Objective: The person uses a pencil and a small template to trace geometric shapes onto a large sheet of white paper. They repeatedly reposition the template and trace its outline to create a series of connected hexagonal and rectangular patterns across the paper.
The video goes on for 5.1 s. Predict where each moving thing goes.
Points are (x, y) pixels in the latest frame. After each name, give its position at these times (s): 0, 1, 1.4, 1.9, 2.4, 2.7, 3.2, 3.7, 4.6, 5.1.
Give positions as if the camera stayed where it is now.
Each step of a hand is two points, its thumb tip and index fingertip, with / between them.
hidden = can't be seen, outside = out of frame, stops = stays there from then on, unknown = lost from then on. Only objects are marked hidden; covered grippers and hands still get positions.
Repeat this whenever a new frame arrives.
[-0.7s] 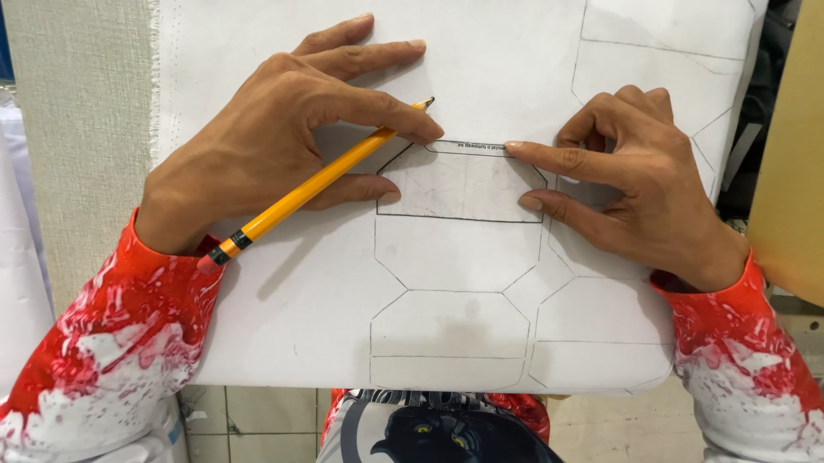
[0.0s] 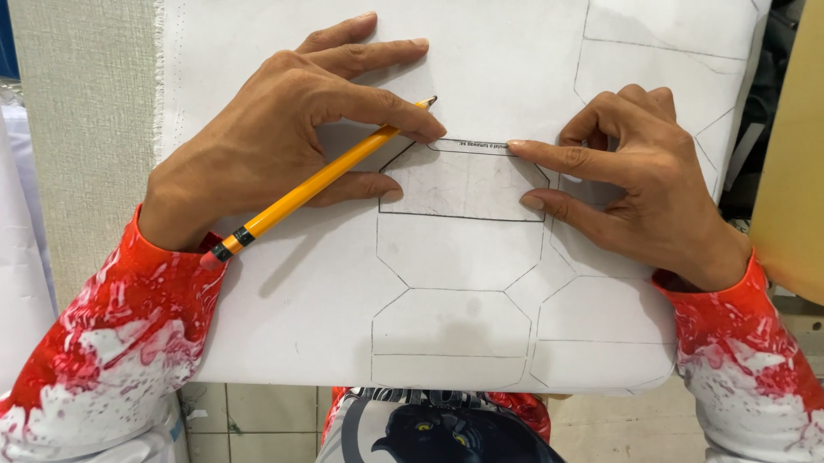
yellow pencil with red eraser: (319, 181) (320, 184) (318, 184) (319, 188) (423, 130) (442, 153) (416, 153) (416, 153) (416, 153) (397, 128)
left hand: (414, 194)/(438, 138) (415, 203)/(440, 143) (415, 201)/(442, 141) (414, 201)/(441, 142) (437, 71)/(467, 56) (409, 91)/(484, 61) (542, 297)/(496, 209) (543, 304)/(510, 212) (543, 303)/(524, 210) (553, 322)/(516, 219)
right hand: (525, 194)/(519, 148) (527, 201)/(522, 147) (528, 200)/(523, 146) (533, 192)/(495, 187) (529, 206)/(497, 194) (527, 211)/(496, 200) (528, 213)/(495, 192) (528, 207)/(496, 190) (536, 195)/(503, 173) (427, 90)/(402, 89)

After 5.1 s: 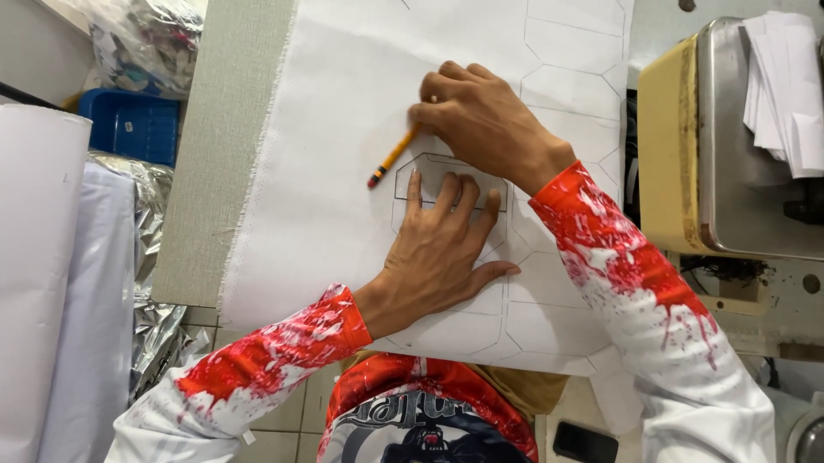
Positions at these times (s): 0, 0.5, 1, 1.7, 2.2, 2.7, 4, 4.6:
yellow pencil with red eraser: (415, 131) (571, 92) (606, 159) (576, 176) (590, 189) (579, 176) (596, 198) (574, 238)
left hand: (519, 267)/(489, 194) (520, 269)/(493, 187) (524, 273)/(493, 186) (524, 276)/(492, 186) (526, 281)/(493, 186) stops
right hand: (432, 118)/(417, 117) (553, 134)/(563, 116) (536, 150)/(537, 140) (513, 163)/(513, 157) (523, 173)/(522, 171) (515, 165)/(516, 159) (529, 183)/(530, 179) (523, 204)/(520, 198)

